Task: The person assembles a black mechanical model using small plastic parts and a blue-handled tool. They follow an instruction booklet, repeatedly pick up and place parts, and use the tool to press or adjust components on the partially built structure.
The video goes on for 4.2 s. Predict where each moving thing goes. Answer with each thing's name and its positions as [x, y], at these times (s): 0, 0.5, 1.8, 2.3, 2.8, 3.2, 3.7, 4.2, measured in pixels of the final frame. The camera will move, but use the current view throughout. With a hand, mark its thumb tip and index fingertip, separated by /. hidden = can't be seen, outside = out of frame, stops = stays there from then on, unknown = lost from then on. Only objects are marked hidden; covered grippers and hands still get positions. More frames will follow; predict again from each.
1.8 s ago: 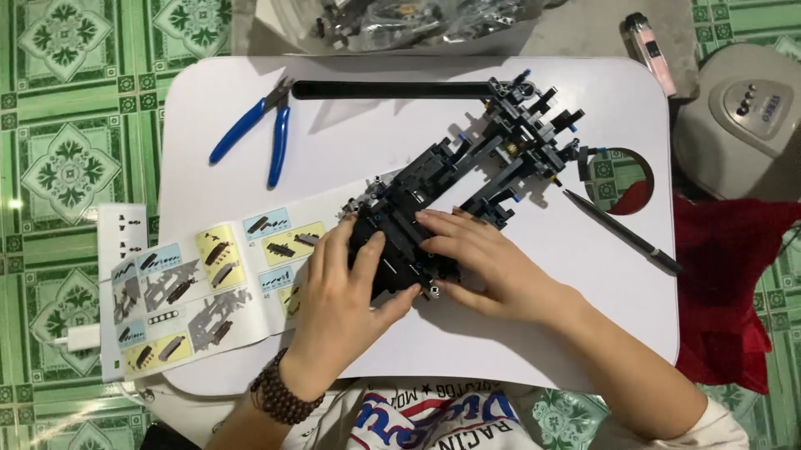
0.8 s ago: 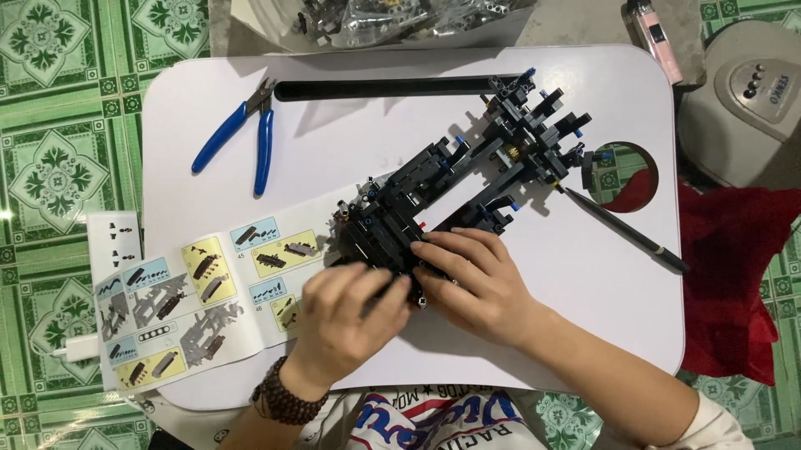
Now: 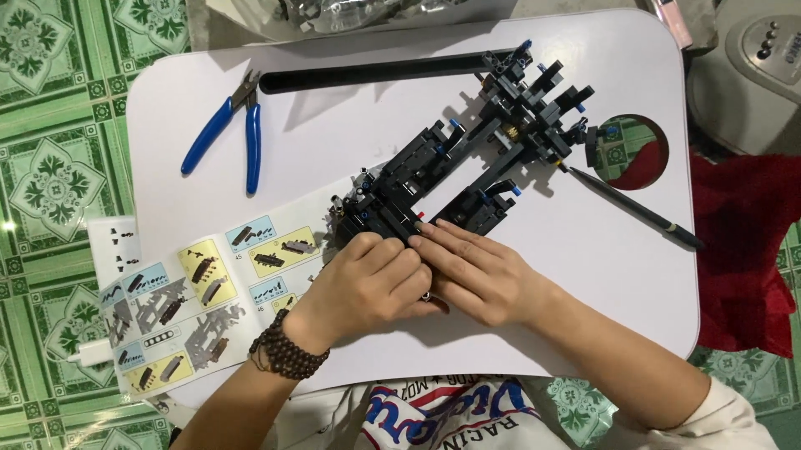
black plastic brick car chassis model: [453, 175] [455, 169] [433, 170] [432, 167] [437, 170] [436, 169] [441, 171] [434, 175]
left hand: [452, 308]/[417, 276] [448, 302]/[417, 277] [349, 206]/[343, 211] [348, 213]/[347, 213] [384, 278]/[386, 260] [389, 273]/[392, 255] stops
right hand: [425, 275]/[433, 274] [428, 271]/[436, 270] [358, 202]/[356, 207] [362, 201]/[356, 200] [409, 242]/[395, 201] [410, 239]/[391, 208] [409, 242]/[394, 206] [408, 241]/[386, 200]

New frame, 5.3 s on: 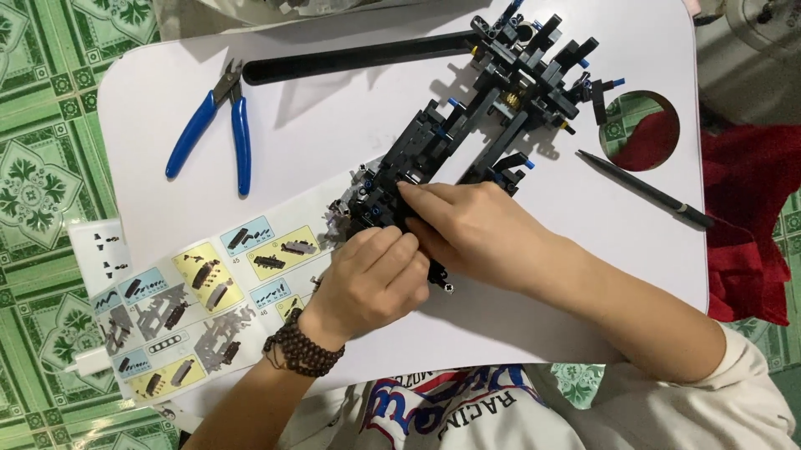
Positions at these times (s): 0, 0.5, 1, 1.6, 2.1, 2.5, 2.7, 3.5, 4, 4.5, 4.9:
black plastic brick car chassis model: [458, 153] [462, 152] [469, 161] [470, 156] [474, 154] [471, 159] [473, 158] [472, 163] [469, 163] [472, 163] [444, 173]
left hand: [431, 266]/[424, 257] [368, 230]/[397, 216] [367, 180]/[375, 174] [441, 234]/[443, 198] [457, 249]/[461, 224] [451, 248]/[455, 228] [452, 251]/[455, 229] [440, 276]/[453, 245] [439, 266]/[449, 244] [453, 270]/[461, 242] [394, 298]/[404, 273]
right hand: [416, 222]/[400, 190] [474, 210]/[439, 194] [475, 245]/[465, 212] [473, 247]/[465, 209] [470, 251]/[455, 220] [480, 237]/[464, 200] [486, 241]/[461, 203] [479, 273]/[461, 245] [451, 288]/[458, 242] [460, 288]/[454, 241] [442, 287]/[443, 254]

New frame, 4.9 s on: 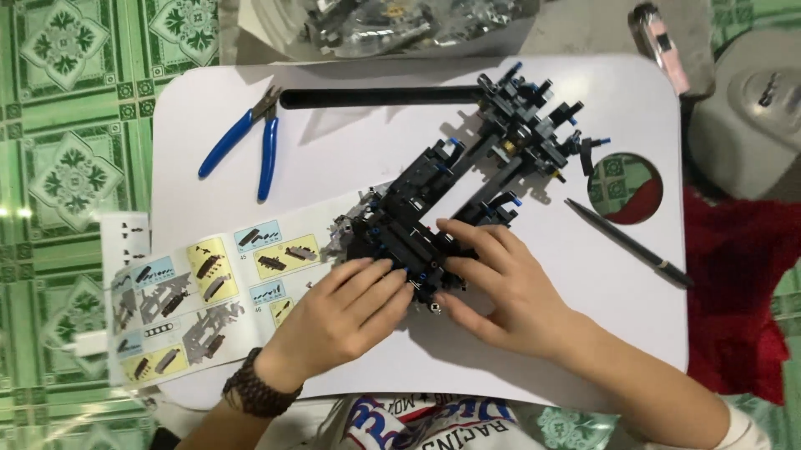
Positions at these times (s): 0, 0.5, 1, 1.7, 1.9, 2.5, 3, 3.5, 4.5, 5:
black plastic brick car chassis model: [456, 198] [429, 204] [427, 201] [432, 193] [430, 195] [415, 203] [412, 199] [409, 182] [406, 184] [429, 202]
left hand: [395, 307]/[407, 284] [395, 297]/[401, 286] [394, 295]/[402, 287] [403, 291]/[410, 283] [403, 329]/[393, 283] [342, 240]/[338, 251] [351, 241]/[338, 270] [351, 238]/[341, 254] [336, 237]/[336, 201] [360, 236]/[348, 215]
right hand: [441, 302]/[445, 271] [419, 292]/[407, 260] [410, 286]/[409, 276] [417, 277]/[423, 272] [424, 300]/[414, 276] [368, 224]/[343, 220] [350, 229]/[347, 222] [359, 216]/[340, 202] [380, 197]/[349, 188] [386, 207]/[379, 201]

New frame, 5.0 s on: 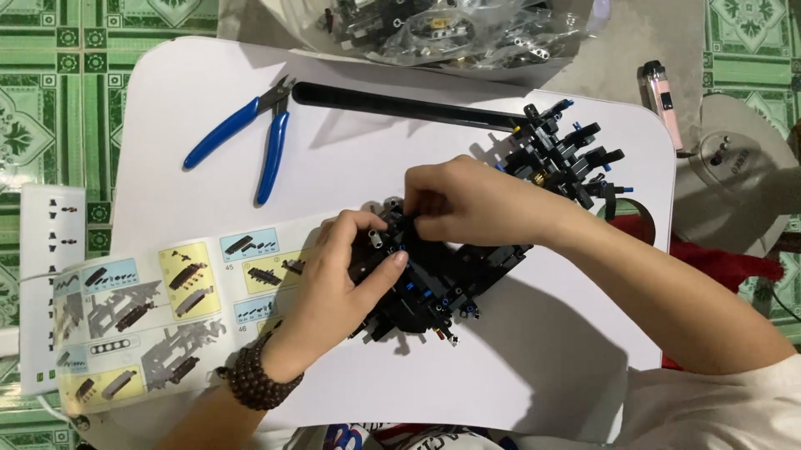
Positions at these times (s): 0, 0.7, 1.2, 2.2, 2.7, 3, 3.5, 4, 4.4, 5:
left hand: [403, 253]/[383, 227] [408, 247]/[391, 207] [408, 255]/[404, 212] [398, 258]/[388, 210] [379, 261]/[375, 231] [377, 258]/[376, 235] [386, 262]/[383, 229] [386, 265]/[384, 210] [377, 262]/[371, 198] [442, 320]/[442, 320]
right hand: [425, 223]/[414, 215] [427, 225]/[416, 223] [416, 224]/[419, 224] [420, 226]/[411, 223] [391, 254]/[380, 212] [388, 253]/[378, 209] [401, 259]/[380, 213] [467, 323]/[462, 272] [442, 314]/[461, 256] [448, 310]/[467, 272]

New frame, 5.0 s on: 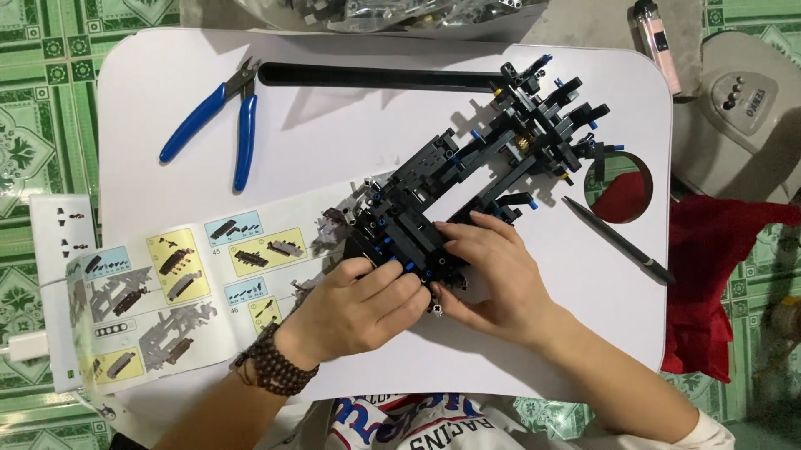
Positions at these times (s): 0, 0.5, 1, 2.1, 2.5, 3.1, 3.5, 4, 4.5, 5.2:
black plastic brick car chassis model: [461, 190] [464, 184] [465, 184] [453, 197] [450, 197] [467, 193] [467, 193] [468, 188] [467, 189] [489, 188]
left hand: [422, 293]/[424, 294] [427, 297]/[418, 280] [406, 287]/[402, 248] [388, 299]/[384, 257] [386, 293]/[384, 260] [399, 300]/[386, 278] [402, 298]/[399, 250] [402, 295]/[403, 250] [413, 307]/[409, 257] [415, 271]/[429, 257]
right hand: [432, 284]/[445, 244] [438, 283]/[448, 237] [435, 285]/[444, 239] [426, 276]/[417, 251] [425, 272]/[413, 254] [417, 265]/[422, 262] [434, 275]/[423, 252] [435, 276]/[424, 256] [433, 278]/[423, 257] [439, 274]/[433, 248]

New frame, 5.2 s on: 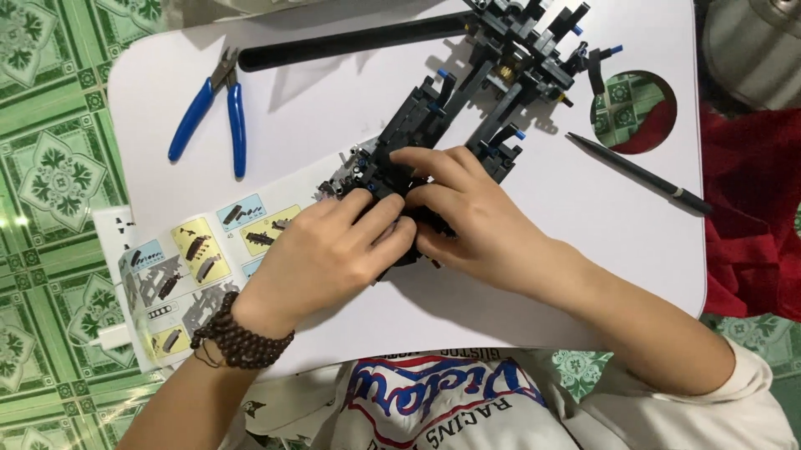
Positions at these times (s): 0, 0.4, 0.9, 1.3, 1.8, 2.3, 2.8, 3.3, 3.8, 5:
black plastic brick car chassis model: [458, 132] [452, 126] [447, 127] [455, 143] [462, 145] [462, 147] [457, 150] [457, 152] [459, 150] [455, 160]
blue-handled cutting pliers: [219, 105] [219, 105] [213, 114] [347, 191] [381, 150] [386, 143] [394, 167] [403, 190] [401, 185] hidden
left hand: [388, 234]/[399, 217] [254, 123]/[233, 71] [225, 141]/[190, 84] [359, 207]/[308, 187] [380, 165]/[343, 155] [374, 153]/[329, 142] [392, 172]/[359, 149] [384, 174]/[374, 165] [387, 168]/[370, 164] [389, 229]/[390, 213]
right hand: [420, 234]/[408, 208] [425, 229]/[410, 213] [465, 253]/[443, 225] [431, 287]/[416, 236] [408, 279]/[436, 220] [405, 286]/[437, 233] [409, 276]/[432, 224] [407, 281]/[430, 225] [406, 279]/[430, 222] [404, 301]/[413, 213]

